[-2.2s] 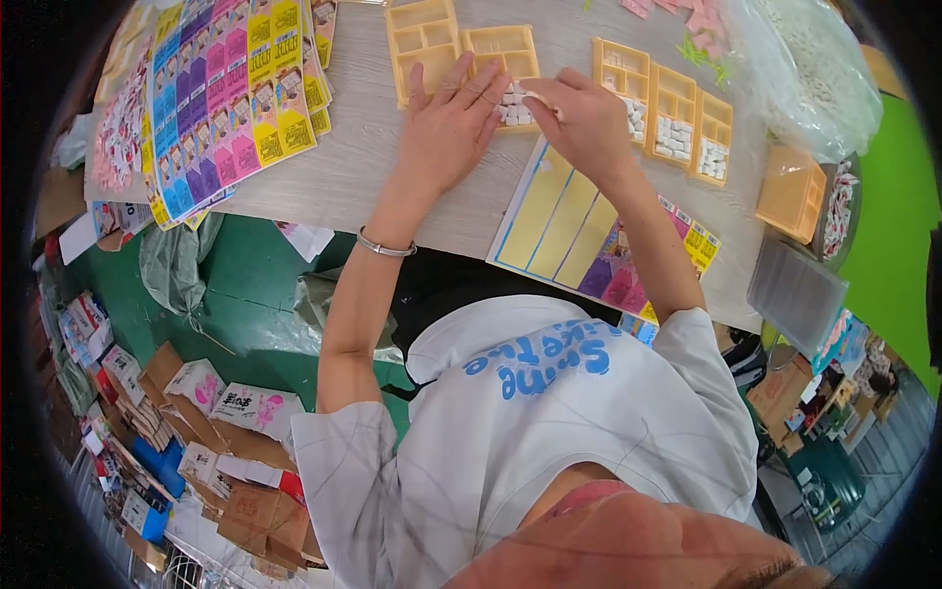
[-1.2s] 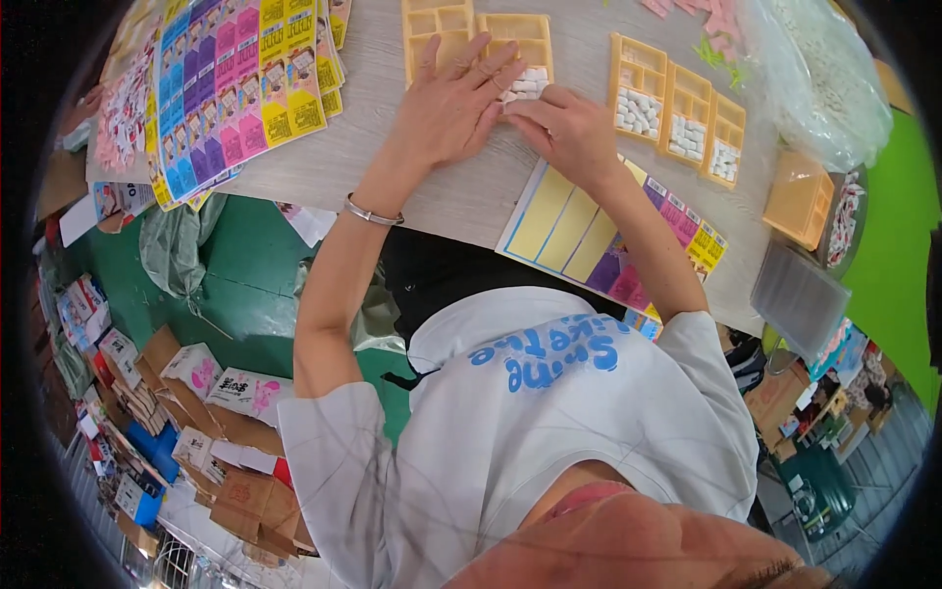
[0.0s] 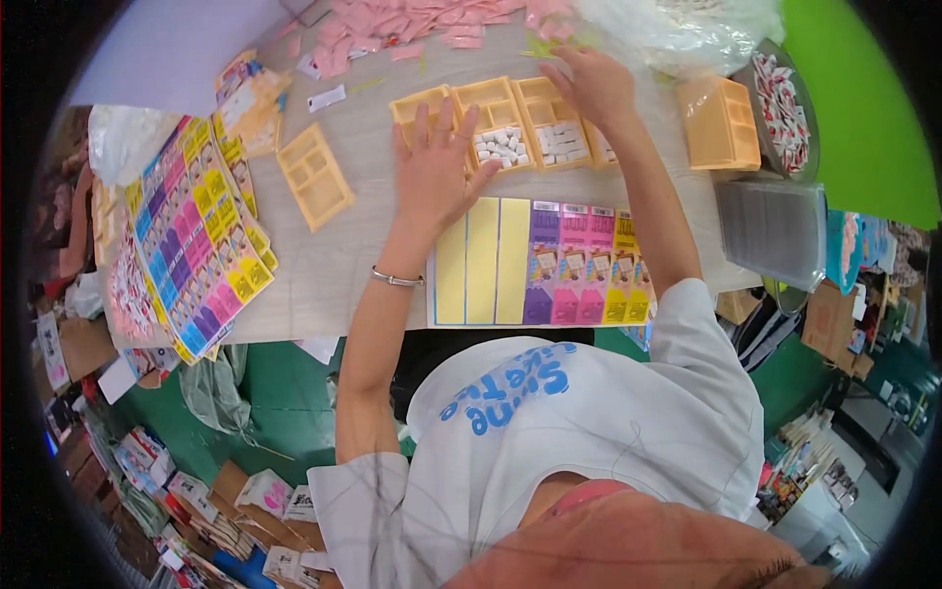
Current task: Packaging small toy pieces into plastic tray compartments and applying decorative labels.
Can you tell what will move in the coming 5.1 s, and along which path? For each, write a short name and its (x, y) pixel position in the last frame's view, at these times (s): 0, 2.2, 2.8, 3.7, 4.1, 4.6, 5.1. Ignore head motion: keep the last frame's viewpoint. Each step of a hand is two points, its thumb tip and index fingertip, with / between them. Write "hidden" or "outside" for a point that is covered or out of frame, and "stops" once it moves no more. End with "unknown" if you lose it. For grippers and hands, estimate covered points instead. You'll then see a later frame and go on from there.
orange compartment tray: (315, 177) (358, 182) (377, 177) stops
handful of small white pieces: hidden outside (383, 180) (435, 154) (447, 147) (433, 195) (437, 175)
left hand: (494, 162)/(472, 110) (379, 227)/(345, 185) (411, 213)/(362, 167) (390, 206)/(376, 192) (441, 220)/(395, 173) (421, 233)/(385, 184) (436, 236)/(404, 182)
right hand: (541, 69)/(551, 52) outside (371, 147)/(369, 158) (446, 120)/(426, 130) (453, 113)/(436, 117) (419, 201)/(407, 195) (443, 150)/(452, 144)

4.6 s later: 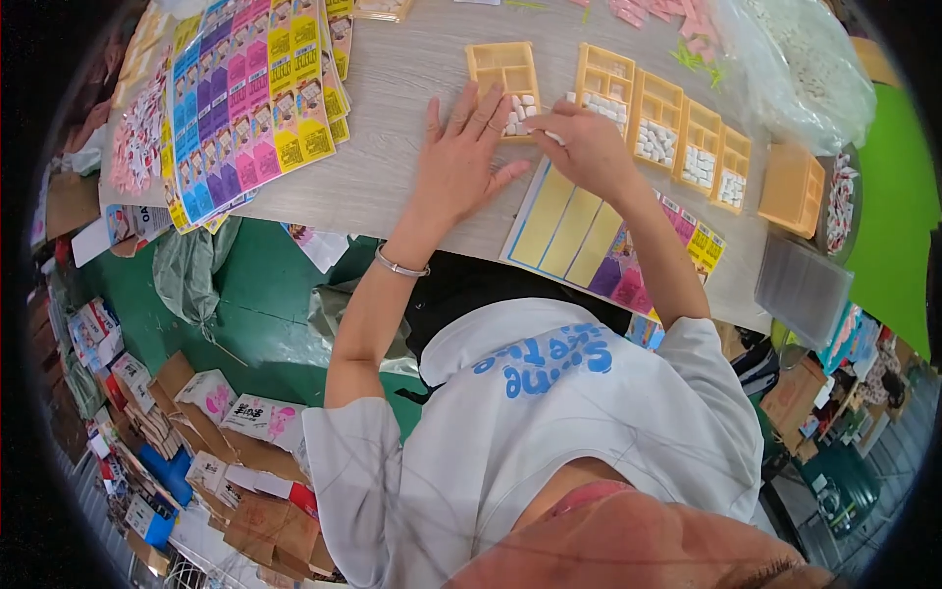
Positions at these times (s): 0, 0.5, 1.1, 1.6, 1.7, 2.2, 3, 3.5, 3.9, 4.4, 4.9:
handful of small white pieces: (556, 135) (564, 119) (573, 100) (548, 122) (549, 127) (573, 94) (541, 86) (539, 90) (538, 93) (516, 104) (540, 105)
left hand: (523, 167)/(510, 103) (537, 176)/(529, 110) (535, 171)/(524, 107) (535, 172)/(516, 100) (535, 171)/(517, 100) (513, 158)/(495, 100) (508, 132)/(523, 101) (497, 129)/(511, 98) (491, 127)/(509, 99) (488, 128)/(508, 97) unknown
right hand: (540, 134)/(528, 123) (573, 99)/(581, 98) (564, 99)/(569, 94) (530, 121)/(532, 109) (528, 122)/(529, 109) (559, 100)/(546, 102) (549, 91)/(563, 92) (515, 99)/(514, 82) (551, 93)/(546, 82) (520, 107)/(521, 97) (515, 109)/(516, 102)

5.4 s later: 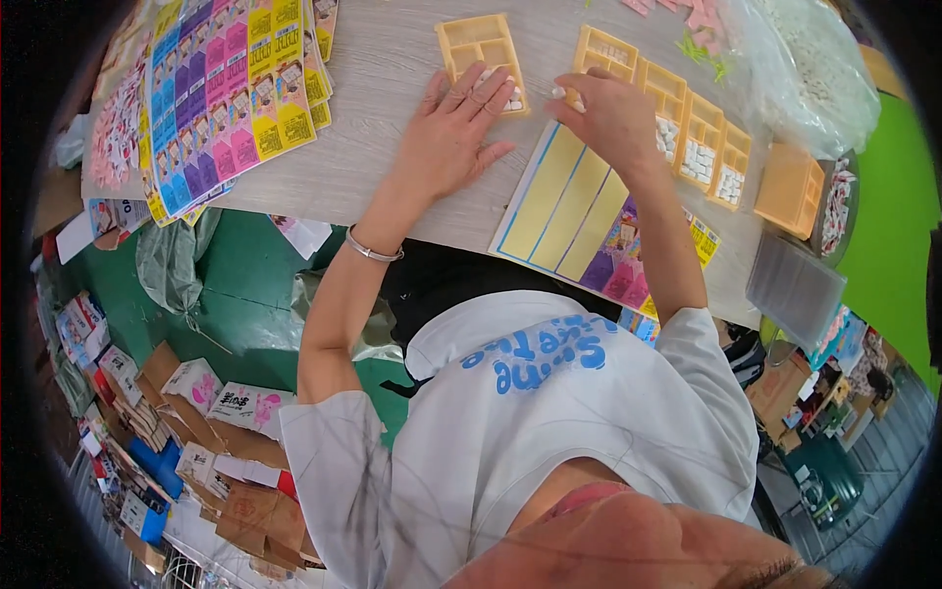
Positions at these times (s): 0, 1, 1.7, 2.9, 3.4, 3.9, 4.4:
right hand: (558, 99)/(563, 85) (524, 77)/(517, 66) (817, 90)/(811, 75) (614, 261)/(646, 215) (766, 198)/(785, 184) (709, 62)/(708, 58) (723, 73)/(721, 77)

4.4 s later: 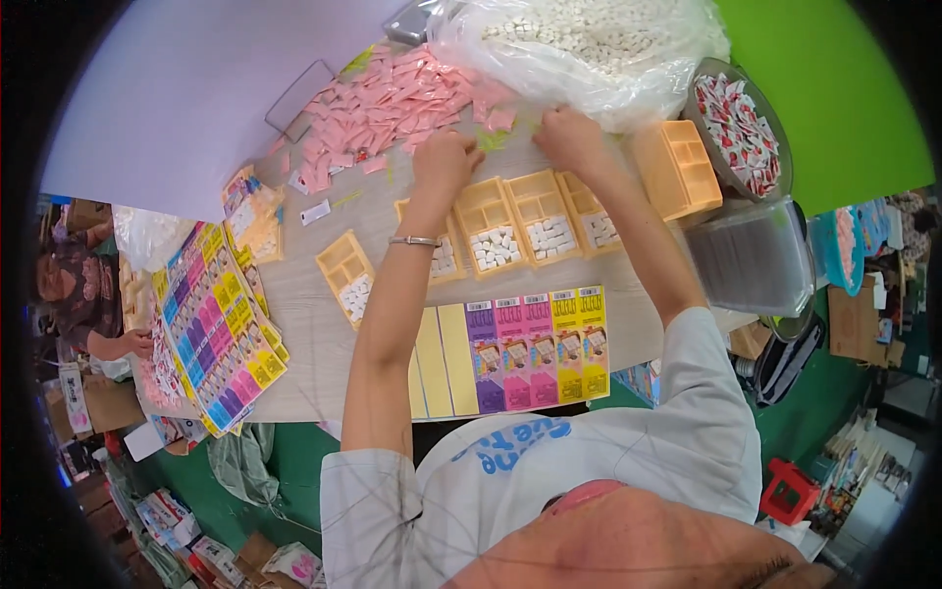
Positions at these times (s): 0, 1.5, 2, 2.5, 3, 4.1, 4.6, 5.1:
orange compartment tray: (350, 277) (350, 277) (350, 277) (350, 277) (357, 276) (347, 280) (339, 290) (337, 292)
left hand: (477, 152)/(471, 147) (489, 155)/(475, 152) (472, 149)/(466, 147) (413, 204)/(408, 198) (351, 276)/(333, 252) (377, 298)/(330, 253) (357, 293)/(319, 259) (370, 290)/(318, 252)
right hand: (546, 127)/(553, 129) (556, 144)/(556, 145) (515, 136)/(516, 135) (515, 132)/(516, 129) (432, 164)/(427, 154) (507, 142)/(504, 140) (480, 139)/(480, 137) (361, 248)/(361, 242)

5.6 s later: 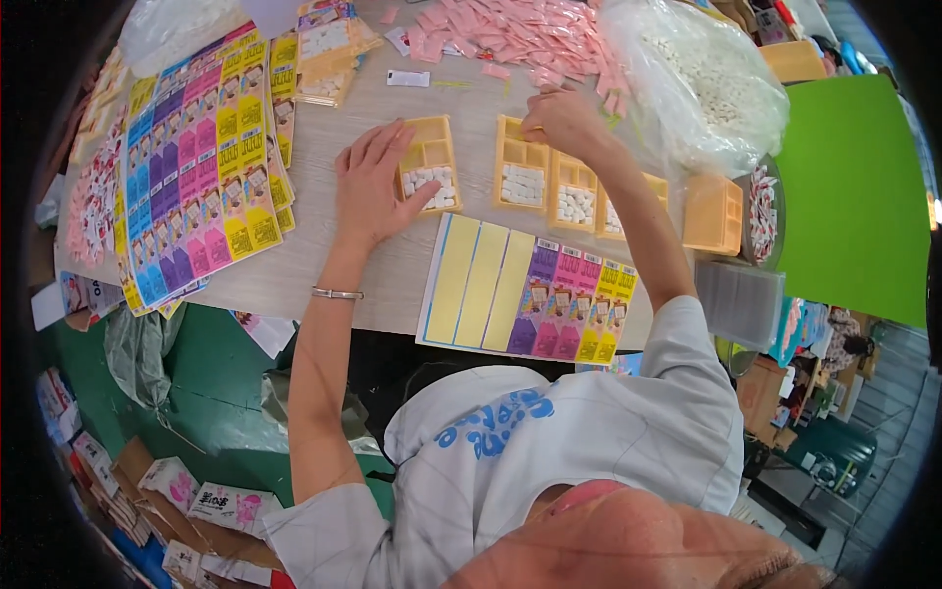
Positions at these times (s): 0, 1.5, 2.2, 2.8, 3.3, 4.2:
orange compartment tray: (427, 165) (459, 163) (459, 163) (459, 163) (459, 163) (448, 164)
small pink packet: hidden hidden (544, 98) (571, 158) stops
small pink packet: hidden hidden (496, 81) (526, 135) (518, 138) (518, 138)
left hand: (431, 183)/(413, 131) (476, 89)/(472, 86) (497, 80)/(486, 74) (523, 134)/(516, 129) (458, 46)/(460, 38) (408, 125)/(400, 121)
right hand: (533, 133)/(538, 132) (557, 83)/(558, 83) (552, 97)/(561, 99) (565, 84)/(571, 79) (586, 88)/(587, 83) (597, 92)/(601, 99)

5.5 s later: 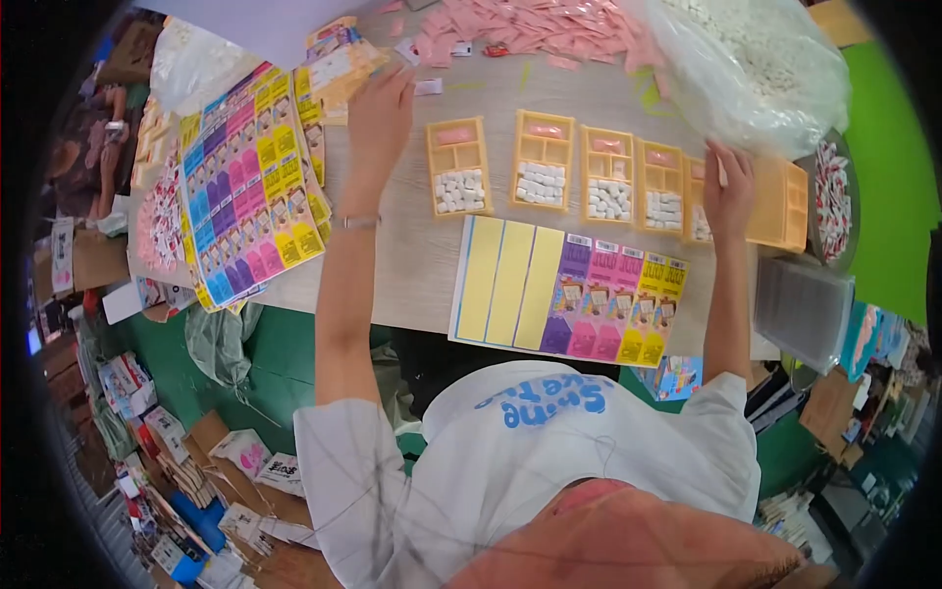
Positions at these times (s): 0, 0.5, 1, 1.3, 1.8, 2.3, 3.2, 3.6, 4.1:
orange compartment tray: (458, 166) (458, 166) (458, 166) (458, 166) (458, 166) (488, 161) stops
strawberry-print sachet: (427, 87) (435, 95) (471, 125) (465, 115) (468, 134) (469, 133) (470, 130) (470, 130) hidden
strawberry-print sachet: (461, 49) (516, 47) (594, 54) (606, 71) (539, 100) (601, 129) (682, 160) (712, 175) (712, 175)
strawberry-print sachet: (406, 50) (406, 50) (406, 50) (406, 50) (406, 50) hidden hidden (432, 45) (558, 113)
left hand: (425, 89)/(415, 69) (430, 103)/(423, 95) (457, 129)/(458, 121) (449, 140)/(452, 135) (472, 148)/(473, 132) (488, 170)/(481, 128) (428, 51)/(410, 61) (438, 43)/(419, 52) (540, 128)/(548, 119)
right hand: (707, 153)/(705, 138) (479, 50)/(481, 43) (606, 53)/(596, 65) (625, 72)/(614, 84) (565, 93)/(558, 110) (619, 128)/(604, 135) (701, 123)/(703, 119) (547, 102)/(550, 93) (575, 104)/(564, 108)

